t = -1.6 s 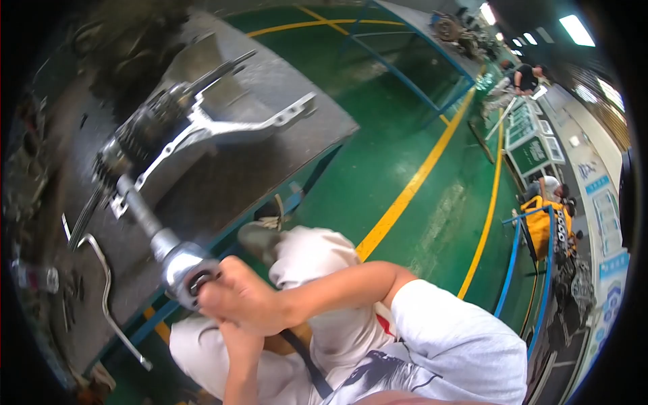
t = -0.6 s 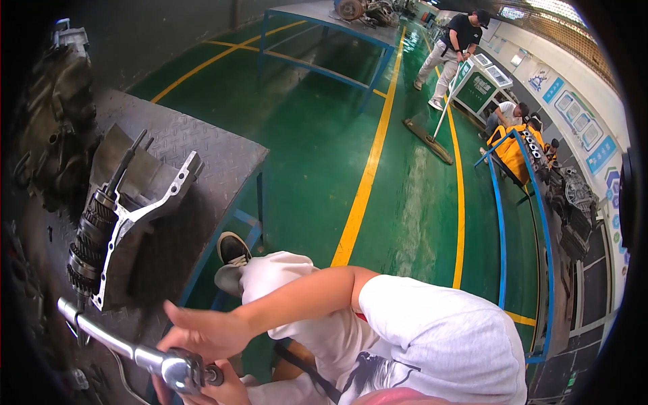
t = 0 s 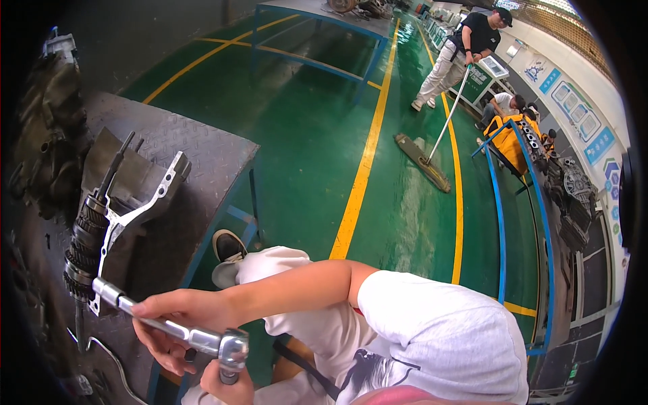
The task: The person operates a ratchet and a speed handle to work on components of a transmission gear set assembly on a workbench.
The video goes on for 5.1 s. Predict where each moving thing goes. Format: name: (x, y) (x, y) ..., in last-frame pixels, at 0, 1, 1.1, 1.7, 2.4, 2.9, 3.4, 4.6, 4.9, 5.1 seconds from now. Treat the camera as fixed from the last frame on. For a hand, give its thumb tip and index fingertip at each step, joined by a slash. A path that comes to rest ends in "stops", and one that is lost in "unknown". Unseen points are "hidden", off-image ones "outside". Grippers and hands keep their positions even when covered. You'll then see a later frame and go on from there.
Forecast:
chrome ratchet wrench with dark grip: (232, 359) (210, 352) (206, 357) (202, 363) (176, 356) (164, 359) (151, 354) (147, 335) (159, 315) (162, 318)
chrome extension bar with socket: (157, 321) (134, 322) (130, 324) (128, 330) (129, 312) (111, 324) (109, 321) (104, 309) (109, 297) (111, 298)
left hand: (232, 354)/(229, 361) (214, 373)/(210, 367) (207, 370)/(206, 372) (212, 366)/(210, 367) (223, 354)/(221, 353) (220, 365)/(217, 364) (218, 354)/(227, 368) (217, 337)/(227, 346) (229, 333)/(232, 338) (231, 332)/(235, 339)
right hand: (136, 301)/(157, 350) (152, 327)/(182, 373) (161, 341)/(193, 377) (163, 341)/(197, 375) (138, 335)/(190, 375) (140, 325)/(163, 380) (143, 341)/(148, 355) (131, 344)/(135, 346) (137, 334)/(147, 341) (136, 338)/(145, 342)

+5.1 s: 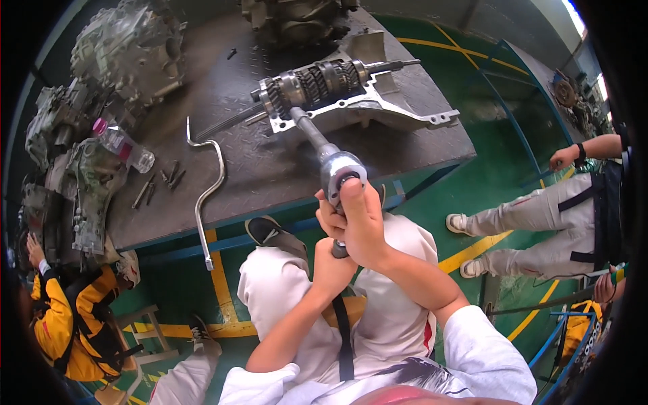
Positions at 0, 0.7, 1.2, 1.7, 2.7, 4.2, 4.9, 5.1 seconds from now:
chrome ratchet wrench with dark grip: (342, 186) (341, 230) (337, 181) (367, 161) (364, 162) (373, 167) (360, 169) (361, 178)
chrome extension bar with socket: (314, 134) (298, 146) (307, 120) (341, 112) (323, 109) (335, 111) (325, 117) (318, 118)
left hand: (358, 247)/(354, 254) (365, 241)/(353, 220) (366, 233)/(363, 237) stops
right hand: (347, 176)/(325, 186) (327, 252)/(314, 212) (337, 182)/(314, 178) (383, 149)/(340, 171) (383, 154)/(332, 178) (396, 167)/(343, 180) (379, 162)/(332, 183) (382, 172)/(330, 189)

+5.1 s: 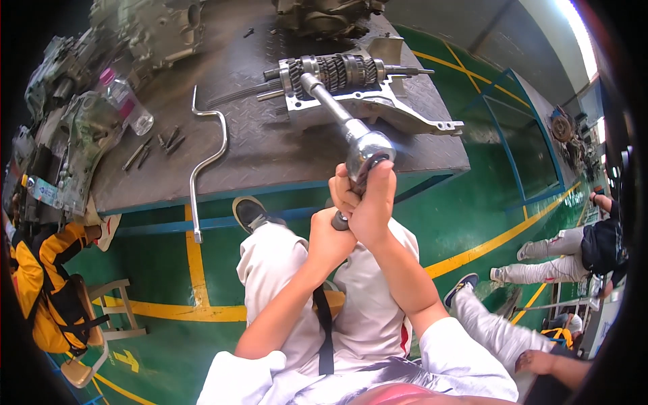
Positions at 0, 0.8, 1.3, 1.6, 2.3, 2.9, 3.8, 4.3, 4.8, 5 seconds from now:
chrome ratchet wrench with dark grip: (364, 168) (363, 159) (373, 161) (376, 160) (380, 160) (380, 161) (372, 162) (373, 176) (378, 187) (364, 198)
chrome extension bar with socket: (332, 104) (338, 106) (341, 106) (343, 107) (346, 106) (348, 107) (345, 107) (349, 108) (349, 125) (319, 154)
left hand: (358, 221)/(355, 226) (356, 221)/(351, 228) (362, 221)/(359, 220) (366, 220)/(362, 223) (367, 222)/(361, 227) (371, 225)/(366, 230) (372, 222)/(368, 226) (364, 217)/(357, 221) (358, 220)/(349, 211) (304, 188)/(318, 175)
right hand: (395, 160)/(337, 172) (395, 151)/(343, 167) (397, 152)/(343, 168) (399, 146)/(352, 163) (400, 145)/(357, 153) (402, 147)/(358, 158) (386, 148)/(351, 168) (404, 136)/(353, 138) (413, 146)/(367, 157) (376, 159)/(337, 179)

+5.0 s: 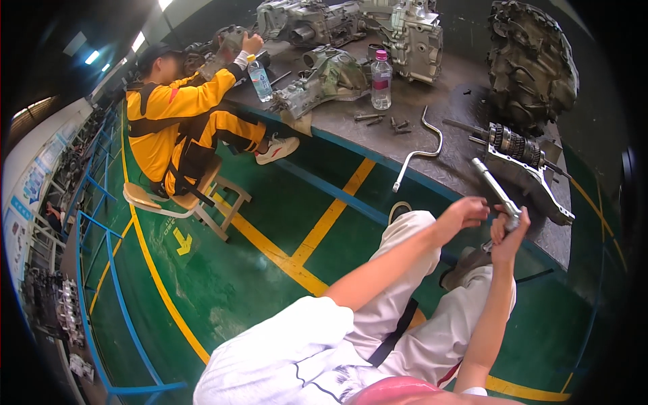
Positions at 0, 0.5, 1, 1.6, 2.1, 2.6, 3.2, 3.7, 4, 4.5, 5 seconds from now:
chrome ratchet wrench with dark grip: (504, 229) (451, 238) (438, 243) (454, 260) (449, 272) (452, 263) (460, 258) (451, 269) (453, 263) (457, 260) (468, 258)
chrome extension bar with socket: (494, 186) (435, 204) (426, 201) (440, 212) (425, 194) (441, 212) (449, 211) (432, 197) (443, 211) (437, 206) (430, 170)
left hand: (476, 203)/(484, 204) (429, 177)/(433, 190) (422, 174)/(426, 186) (454, 192)/(446, 205) (436, 174)/(426, 185) (454, 191)/(444, 202) (462, 194)/(453, 206) (437, 171)/(440, 187) (449, 185)/(449, 204) (438, 180)/(442, 198) (445, 169)/(430, 184)
right hand: (522, 206)/(496, 208) (436, 239)/(443, 230) (429, 244)/(434, 242) (429, 257)/(447, 257) (422, 273)/(439, 270) (425, 263)/(442, 261) (432, 255)/(451, 256) (422, 270)/(441, 268) (427, 261)/(444, 261) (430, 258)/(447, 258) (450, 253)/(462, 256)

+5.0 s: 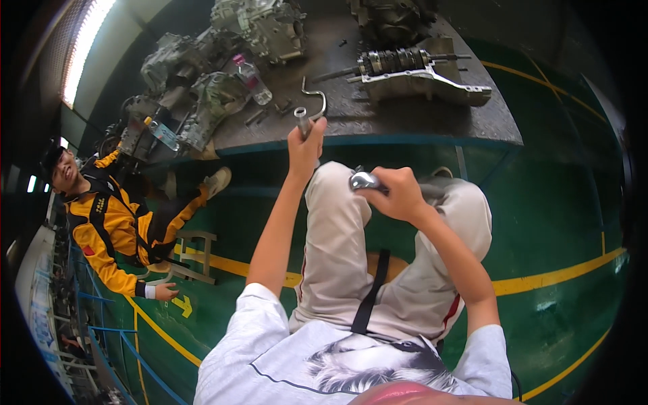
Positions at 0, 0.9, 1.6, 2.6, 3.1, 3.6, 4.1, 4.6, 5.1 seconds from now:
chrome ratchet wrench with dark grip: (385, 185) (419, 190) (409, 234) (438, 281) (442, 288) (422, 266) (381, 285) (383, 334) (410, 302)
chrome extension bar with socket: (306, 130) (328, 134) (290, 199) (374, 175) (381, 231) (391, 206) (334, 191) (309, 221) (369, 216)
left hand: (319, 121)/(314, 141) (366, 120)/(328, 129) (333, 225)/(318, 190) (354, 75)/(331, 156) (349, 97)/(333, 207) (381, 114)/(356, 185) (338, 121)/(304, 182) (291, 144)/(267, 210) (374, 138)/(344, 201)
right hand: (360, 190)/(378, 186) (457, 147)/(405, 210) (444, 192)/(386, 247) (482, 269)/(409, 272) (475, 308)/(405, 270) (466, 267)/(395, 249) (408, 299)/(357, 267) (368, 369)/(358, 302) (405, 335)/(390, 273)

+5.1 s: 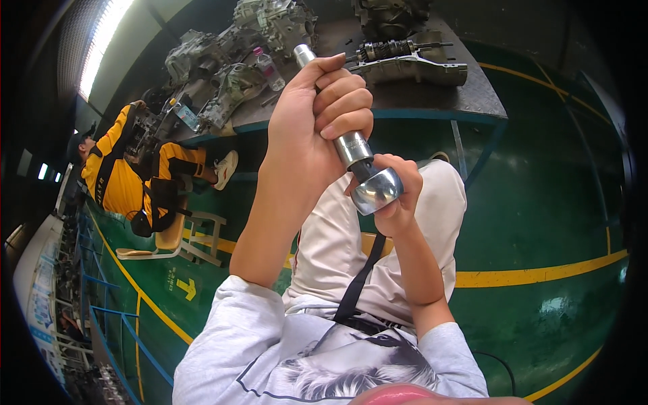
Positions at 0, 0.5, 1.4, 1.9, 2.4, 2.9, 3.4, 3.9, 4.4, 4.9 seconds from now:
chrome ratchet wrench with dark grip: (377, 190) (361, 181) (368, 174) (394, 233) (380, 182) (373, 197) (392, 228) (379, 160) (352, 130) (343, 145)
chrome extension bar with socket: (332, 106) (327, 103) (332, 92) (285, 67) (341, 92) (341, 106) (297, 82) (337, 86) (317, 69) (278, 70)
left hand: (331, 57)/(312, 90) (334, 56)/(309, 88) (339, 49)/(315, 80) (282, 27)/(263, 57) (352, 43)/(325, 78) (355, 53)/(324, 88) (301, 43)/(282, 71) (344, 47)/(323, 76) (318, 44)/(302, 60) (268, 46)/(262, 60)
right hand: (373, 221)/(359, 167) (340, 202)/(353, 176) (348, 196)/(361, 157) (360, 233)/(361, 199) (376, 222)/(378, 147) (339, 221)/(363, 175) (373, 271)/(366, 196) (366, 181)/(363, 150) (337, 145)/(346, 142) (343, 168)/(339, 161)

